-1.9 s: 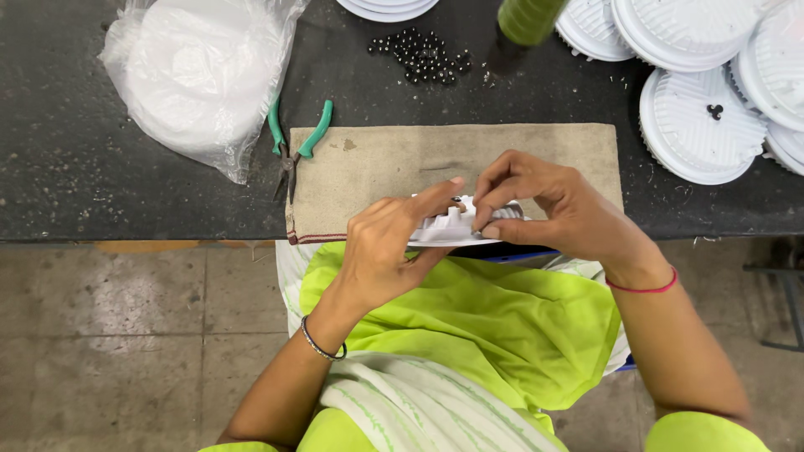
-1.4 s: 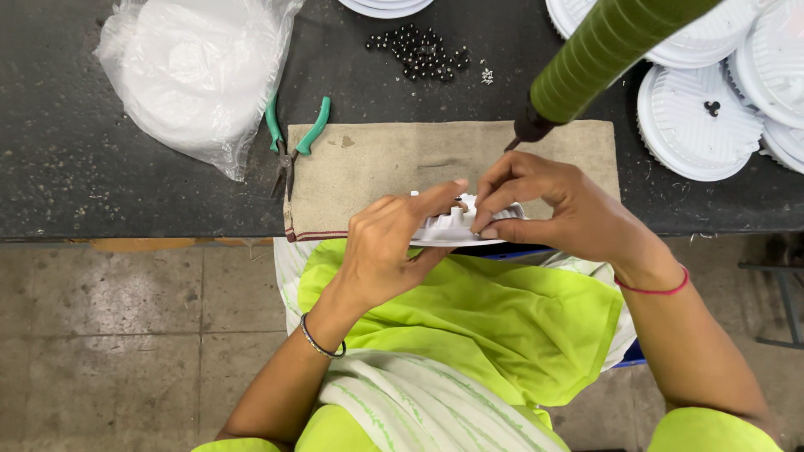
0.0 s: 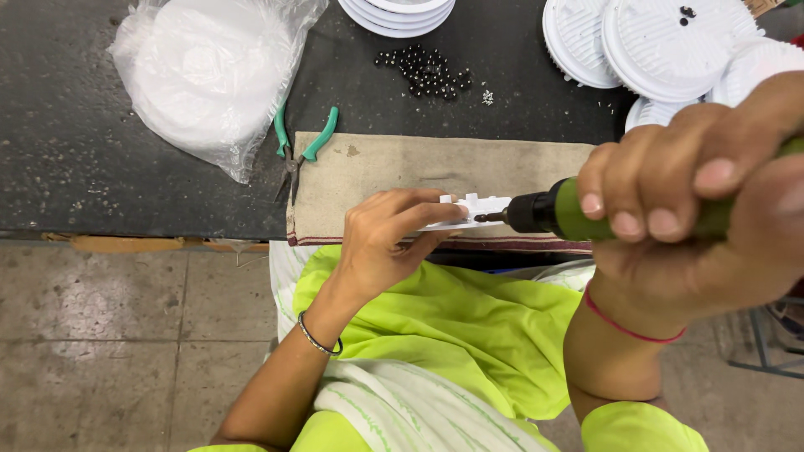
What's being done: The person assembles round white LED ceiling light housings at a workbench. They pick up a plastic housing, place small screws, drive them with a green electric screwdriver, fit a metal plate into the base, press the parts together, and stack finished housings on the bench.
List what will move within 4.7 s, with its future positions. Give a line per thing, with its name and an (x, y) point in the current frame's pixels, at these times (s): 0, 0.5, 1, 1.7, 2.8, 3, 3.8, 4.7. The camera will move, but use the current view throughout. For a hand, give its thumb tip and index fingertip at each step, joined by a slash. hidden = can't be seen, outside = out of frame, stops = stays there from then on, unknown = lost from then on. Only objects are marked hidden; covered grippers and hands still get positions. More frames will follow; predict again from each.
green electric screwdriver: (641, 205) (653, 194) (662, 191) (654, 181) (551, 63) stops
right hand: (718, 180)/(676, 190) (758, 161)/(679, 193) (735, 158)/(675, 193) (725, 151)/(671, 187) (516, 227)/(506, 215) (513, 241)/(482, 232) (499, 232)/(486, 218) (498, 226)/(483, 214)

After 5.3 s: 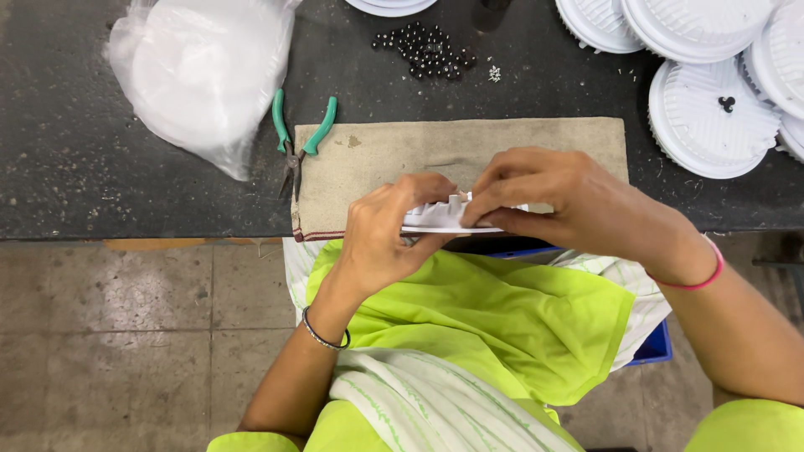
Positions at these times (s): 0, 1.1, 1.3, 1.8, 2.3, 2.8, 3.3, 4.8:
round white LED light housing: (450, 216) (459, 213) (461, 207) (451, 209) (447, 211) (448, 194) (462, 230) (452, 230)
green electric screwdriver: (491, 10) (557, 14) (639, 109) (624, 176) (624, 172) (638, 160) (687, 58) (542, 41)
left hand: (457, 228)/(441, 190) (438, 232)/(447, 196) (437, 227)/(449, 198) (436, 229)/(448, 200) (433, 231)/(446, 200) (451, 210)/(433, 145) (443, 247)/(451, 204) (429, 252)/(445, 229)
right hand: (492, 225)/(470, 211) outside (686, 5)/(680, 34) (642, 127)/(633, 150) (660, 130)/(641, 161) (636, 111)/(631, 140) (630, 20)/(622, 44) (504, 235)/(550, 176)

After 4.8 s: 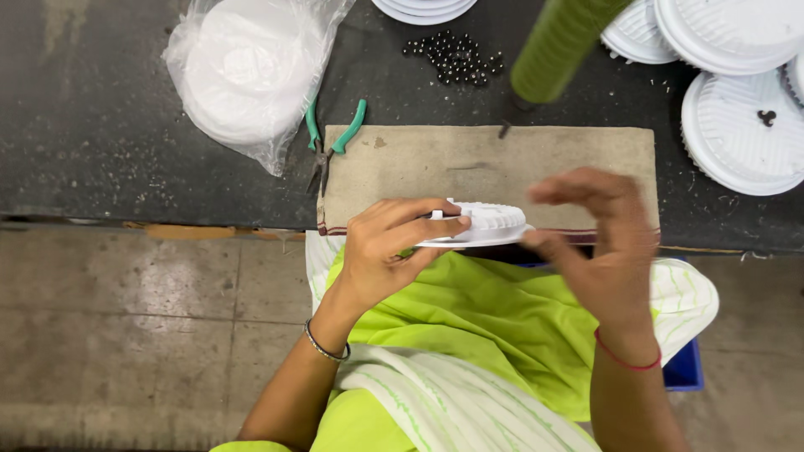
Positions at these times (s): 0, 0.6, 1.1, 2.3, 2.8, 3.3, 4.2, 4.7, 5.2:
round white LED light housing: (467, 225) (474, 206) (466, 194) (460, 245) (450, 241) (448, 221) (425, 220) (426, 219) (421, 196)
green electric screwdriver: (562, 44) (562, 44) (562, 44) (562, 44) (562, 44) (594, 57) (594, 192) (597, 192) (592, 146)
left hand: (444, 246)/(460, 223) (432, 237)/(463, 205) (435, 236)/(455, 202) (451, 268)/(472, 220) (447, 262)/(464, 224) (443, 233)/(449, 200) (439, 229)/(442, 204) (438, 230)/(447, 205) (448, 217)/(428, 146)
right hand: (517, 230)/(565, 175) (580, 77)/(590, 64) (519, 62)/(515, 56) (509, 266)/(494, 252) (507, 254)/(500, 233) outside (643, 138)/(635, 144) (661, 135)/(637, 160) (624, 95)/(618, 132)

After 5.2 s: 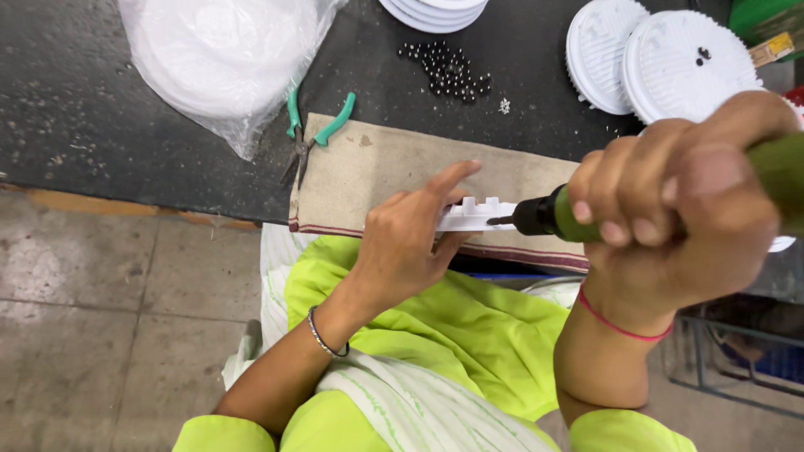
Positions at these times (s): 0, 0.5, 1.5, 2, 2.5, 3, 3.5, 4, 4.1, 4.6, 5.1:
round white LED light housing: (471, 216) (499, 268) (454, 240) (585, 279) (601, 251) outside outside outside stops
green electric screwdriver: (672, 198) (653, 121) (692, 42) outside stops
round white housing with metal plate: hidden hidden hidden outside outside outside outside outside outside outside (382, 27)
left hand: (463, 233)/(469, 163) (460, 268)/(479, 215) (382, 237)/(403, 207) (514, 277)/(568, 263) (522, 227)/(524, 218) (467, 346)/(484, 332) (458, 302)/(474, 303) (451, 81)/(446, 22) (445, 42)/outside outside (296, 41)/(339, 75)
right hand: (718, 161)/(693, 189) (664, 75)/(657, 98) (566, 77)/(573, 83) (582, 255)/(534, 244) (608, 291)/(590, 269) outside outside (652, 183)/(661, 172) (598, 176)/(605, 164) (577, 175)/(572, 172) (554, 161)/(550, 152)

